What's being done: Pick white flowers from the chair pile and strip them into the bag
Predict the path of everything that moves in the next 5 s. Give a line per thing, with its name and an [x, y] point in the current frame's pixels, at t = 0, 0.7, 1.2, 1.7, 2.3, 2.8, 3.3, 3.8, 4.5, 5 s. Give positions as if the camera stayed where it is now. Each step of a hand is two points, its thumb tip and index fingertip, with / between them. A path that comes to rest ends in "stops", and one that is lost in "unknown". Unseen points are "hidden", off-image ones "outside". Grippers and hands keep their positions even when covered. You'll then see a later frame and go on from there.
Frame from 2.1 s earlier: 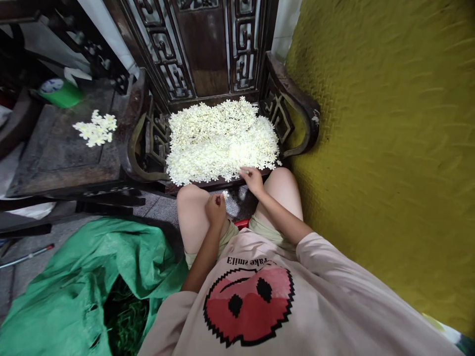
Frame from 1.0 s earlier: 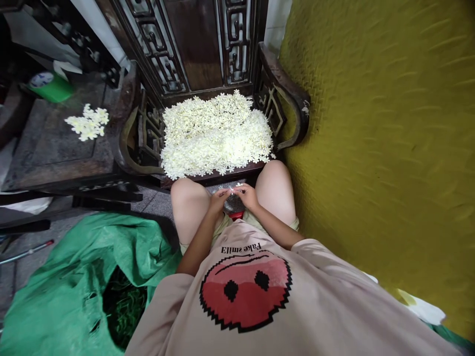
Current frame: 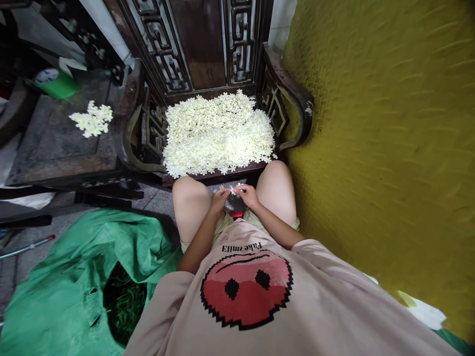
small white flower: [239, 186] [238, 178] [239, 175] [236, 183] [238, 182] [238, 181] [241, 145] hidden hidden hidden
right hand: [232, 189]/[232, 190] [236, 174]/[235, 175] [232, 173]/[232, 169] [230, 189]/[228, 187] [232, 187]/[230, 186] [232, 186]/[230, 186] [234, 144]/[235, 143] [232, 186]/[232, 184] [229, 190]/[231, 190] [231, 143]/[235, 144]

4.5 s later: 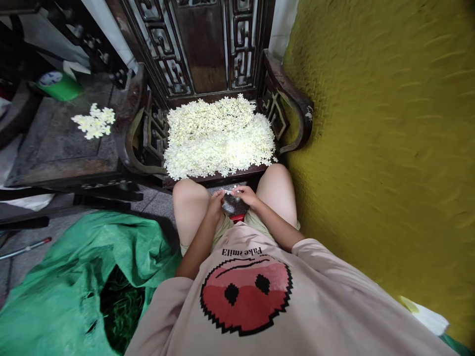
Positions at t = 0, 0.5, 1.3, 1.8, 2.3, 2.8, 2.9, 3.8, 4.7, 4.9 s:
small white flower: hidden hidden hidden hidden hidden [225, 162] [234, 162] [232, 167] [233, 169] [234, 171]
right hand: [230, 193]/[232, 193] [233, 147]/[236, 147] [232, 201]/[231, 214] [230, 196]/[228, 209] [220, 182]/[221, 193] [237, 167]/[236, 171] [238, 162]/[236, 158] [235, 167]/[234, 166] stops

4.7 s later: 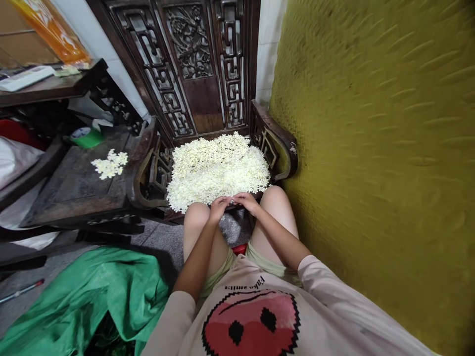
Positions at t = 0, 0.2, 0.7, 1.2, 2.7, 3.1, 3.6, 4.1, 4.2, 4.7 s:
small white flower: hidden hidden hidden hidden hidden hidden hidden hidden [216, 191] [232, 200]
left hand: [233, 198]/[231, 200] [233, 199]/[233, 201] [233, 203]/[232, 203] [231, 202]/[230, 202] [234, 199]/[233, 203] [234, 204]/[233, 206] [220, 197]/[219, 204] [213, 184]/[213, 184] [216, 189]/[216, 188] [234, 201]/[232, 200]
right hand: [231, 199]/[232, 199] [232, 199]/[233, 198] [230, 203]/[233, 201] [231, 201]/[234, 200] [233, 201]/[235, 203] [232, 205]/[233, 210] [235, 197]/[234, 202] [238, 194]/[235, 199] [236, 195]/[234, 200] [232, 197]/[233, 203]

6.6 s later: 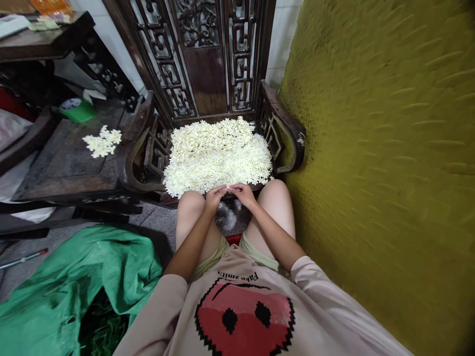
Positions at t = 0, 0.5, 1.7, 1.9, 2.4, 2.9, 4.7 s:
left hand: [229, 190]/[228, 188] [228, 190]/[227, 191] [226, 194]/[229, 194] [227, 194]/[229, 194] [226, 195]/[227, 196] [220, 192]/[220, 194] [220, 192]/[221, 193]
right hand: [229, 189]/[229, 190] [228, 193]/[228, 196] [230, 193]/[232, 197] [229, 192]/[232, 196] [230, 194]/[231, 198] [234, 189]/[234, 192] [225, 204]/[225, 202]

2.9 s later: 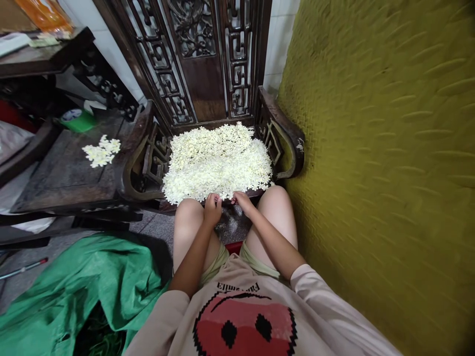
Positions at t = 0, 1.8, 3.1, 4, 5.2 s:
left hand: [219, 199]/[220, 200] [220, 199]/[221, 199] [223, 199]/[222, 199] [228, 197]/[225, 199] [215, 178]/[209, 180]
right hand: [234, 196]/[234, 199] [224, 211]/[225, 209] [227, 201]/[233, 203] [229, 197]/[229, 197] [237, 191]/[241, 193]

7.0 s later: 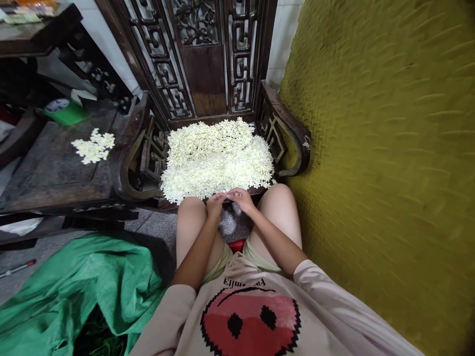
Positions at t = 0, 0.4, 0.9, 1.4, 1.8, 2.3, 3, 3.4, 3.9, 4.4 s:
left hand: [227, 194]/[224, 194] [229, 193]/[226, 194] [229, 190]/[228, 194] [226, 188]/[223, 193] [226, 188]/[223, 194] [227, 188]/[225, 194] [227, 191]/[225, 193] [228, 189]/[225, 193] [221, 193]/[220, 195] [240, 200]/[239, 198]
right hand: [226, 195]/[229, 195] [228, 193]/[230, 193] [230, 193]/[230, 193] [234, 189]/[235, 190] [235, 168]/[236, 171] [227, 192]/[228, 194] [228, 193]/[230, 196] [229, 193]/[231, 197] [230, 164]/[235, 167] [248, 179]/[239, 189]

